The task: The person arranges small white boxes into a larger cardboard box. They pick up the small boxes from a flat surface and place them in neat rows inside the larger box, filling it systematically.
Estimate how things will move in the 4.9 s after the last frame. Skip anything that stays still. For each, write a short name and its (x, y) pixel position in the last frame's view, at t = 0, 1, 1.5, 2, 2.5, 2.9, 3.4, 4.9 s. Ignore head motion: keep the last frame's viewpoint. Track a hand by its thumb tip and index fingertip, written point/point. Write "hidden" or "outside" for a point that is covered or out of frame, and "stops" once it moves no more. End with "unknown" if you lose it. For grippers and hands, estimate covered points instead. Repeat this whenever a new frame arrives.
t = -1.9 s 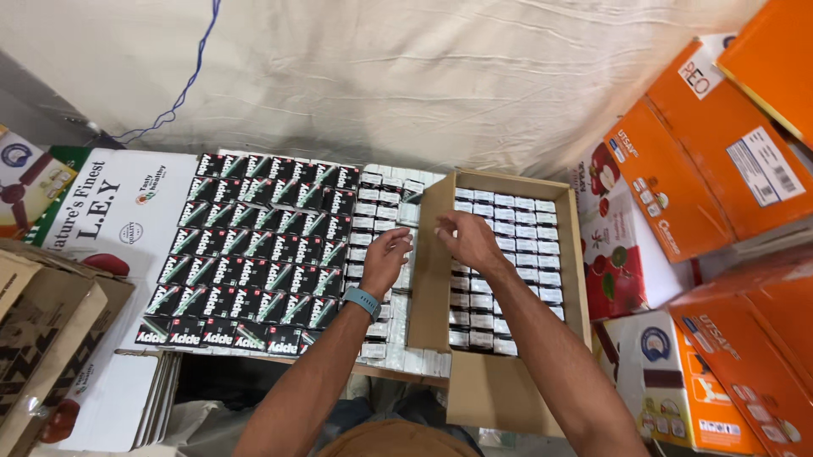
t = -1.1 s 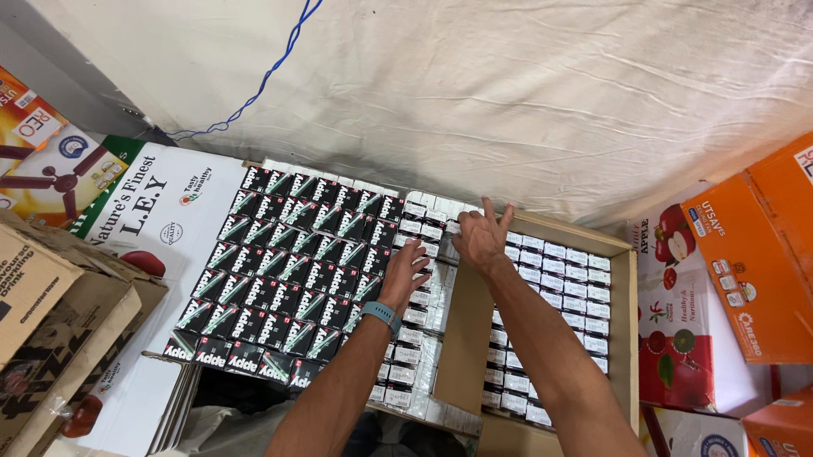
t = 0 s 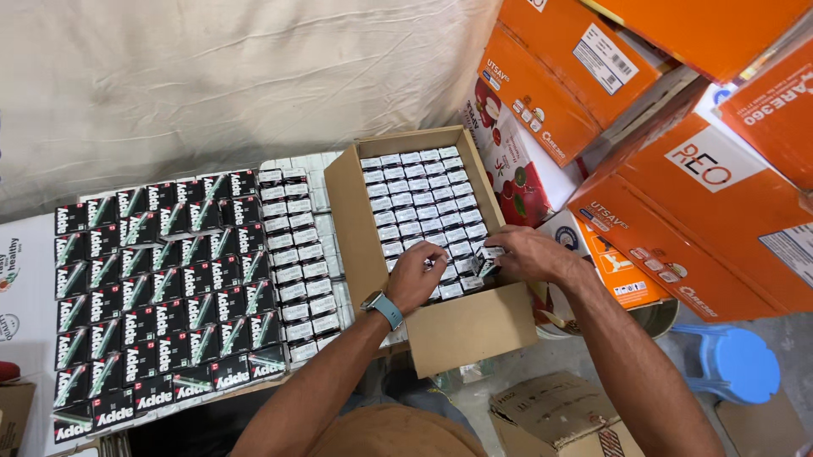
small white and black drink carton: (486, 260) (489, 270) (489, 274) (489, 278) stops
small white and black drink carton: (328, 340) (328, 340) (328, 340) (328, 340) (328, 340) (330, 344) (330, 323) (370, 154)
left hand: (443, 257)/(447, 259) (448, 273)/(449, 273) (449, 272)/(449, 272) (442, 271)/(445, 266) (312, 319)/(317, 306) (311, 357)/(313, 344) (325, 344)/(314, 324) (388, 244)/(363, 211)
right hand: (495, 260)/(482, 245) (497, 268)/(493, 268) (490, 277)/(482, 278) (426, 243)/(424, 241) (339, 316)/(333, 305) (343, 353)/(328, 328) (337, 343)/(330, 313) (374, 166)/(380, 149)

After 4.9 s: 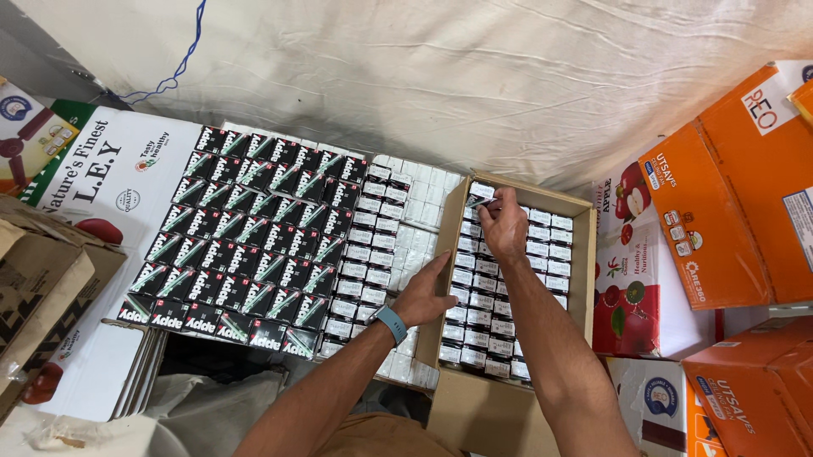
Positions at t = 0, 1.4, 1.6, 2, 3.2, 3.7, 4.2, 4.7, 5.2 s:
small white and black drink carton: hidden (366, 320) (365, 320) (389, 311) (504, 199) stops
left hand: (458, 299)/(449, 251) (362, 308)/(368, 296) (356, 318)/(367, 304) (377, 305)/(387, 297) (464, 281)/(453, 230) (469, 281)/(455, 230) (454, 275)/(442, 235) (362, 303)/(366, 301) (351, 326)/(358, 310)
right hand: (479, 210)/(494, 196) (364, 351)/(372, 332) (367, 355)/(370, 332) (394, 327)/(399, 295) (503, 209)/(517, 191) (514, 214)/(520, 200) (498, 235)/(499, 224) (390, 315)/(383, 310) (381, 327)/(378, 307)

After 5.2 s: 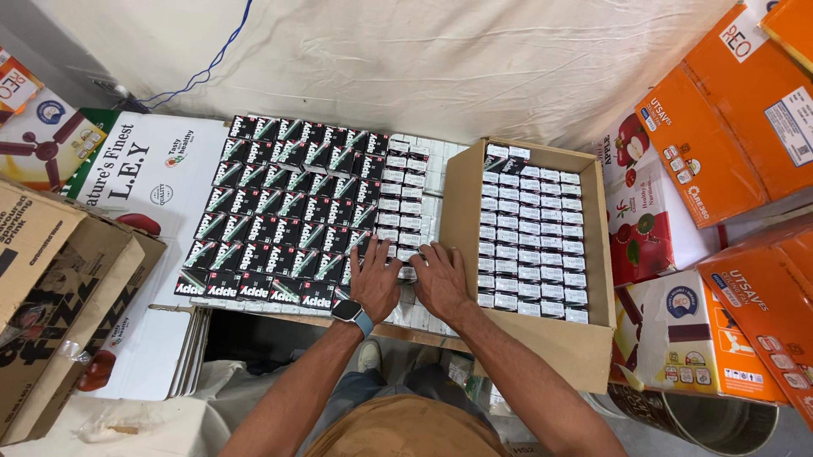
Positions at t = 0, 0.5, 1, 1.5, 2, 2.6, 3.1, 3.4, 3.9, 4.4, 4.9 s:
small white and black drink carton: (406, 273) (414, 271) (467, 235) (536, 191) (542, 162) stops
small white and black drink carton: hidden hidden hidden hidden hidden hidden hidden (411, 253) (407, 259) (409, 262) (426, 242)
left hand: (392, 282)/(397, 267) (403, 279)/(410, 263) (466, 244)/(463, 219) (554, 183)/(533, 178) (568, 184)/(540, 169) (549, 183)/(537, 168) (469, 195)/(464, 179) (416, 223)/(415, 207) (406, 269)/(410, 246) (406, 279)/(409, 253) (417, 242)/(418, 222)
right hand: (418, 283)/(414, 265) (424, 284)/(421, 260) (476, 251)/(480, 221) (541, 202)/(550, 176) (550, 172)/(558, 150) (556, 175)/(565, 160) (520, 189)/(521, 176) (460, 233)/(453, 217) (413, 264)/(410, 251) (417, 273)/(415, 254) (432, 253)/(439, 231)

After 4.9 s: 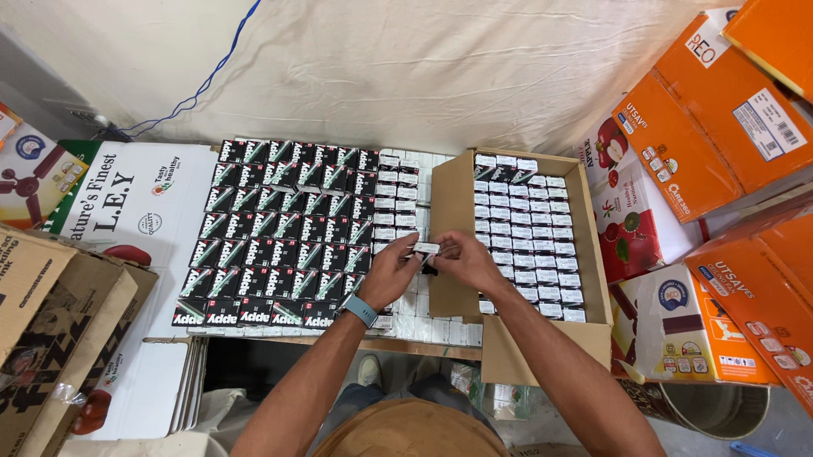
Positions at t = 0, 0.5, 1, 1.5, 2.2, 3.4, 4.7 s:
small white and black drink carton: (426, 253) (523, 196) (556, 173) (544, 174) stops
small white and black drink carton: hidden (411, 252) (411, 252) (411, 252) (411, 252) (408, 257) (506, 221)
left hand: (417, 254)/(417, 234) (501, 173)/(507, 181) (540, 155)/(542, 174) (523, 168)/(521, 187) (510, 211)/(510, 203) (410, 279)/(405, 249) (496, 235)/(493, 212)
right hand: (432, 263)/(437, 242) (529, 204)/(538, 179) (566, 179)/(570, 160) (552, 184)/(558, 162) (545, 207)/(551, 190) (415, 267)/(411, 245) (509, 226)/(514, 200)

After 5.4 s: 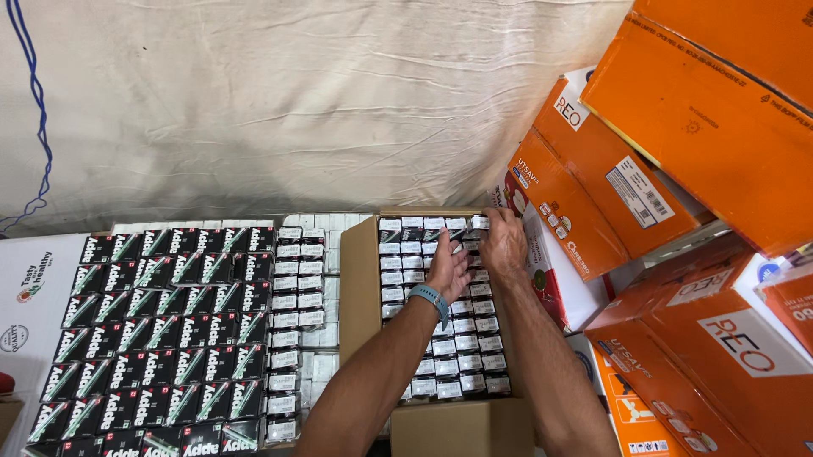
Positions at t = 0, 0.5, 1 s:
left hand: (442, 226)/(455, 243) (433, 225)/(446, 242) (421, 229)/(436, 244)

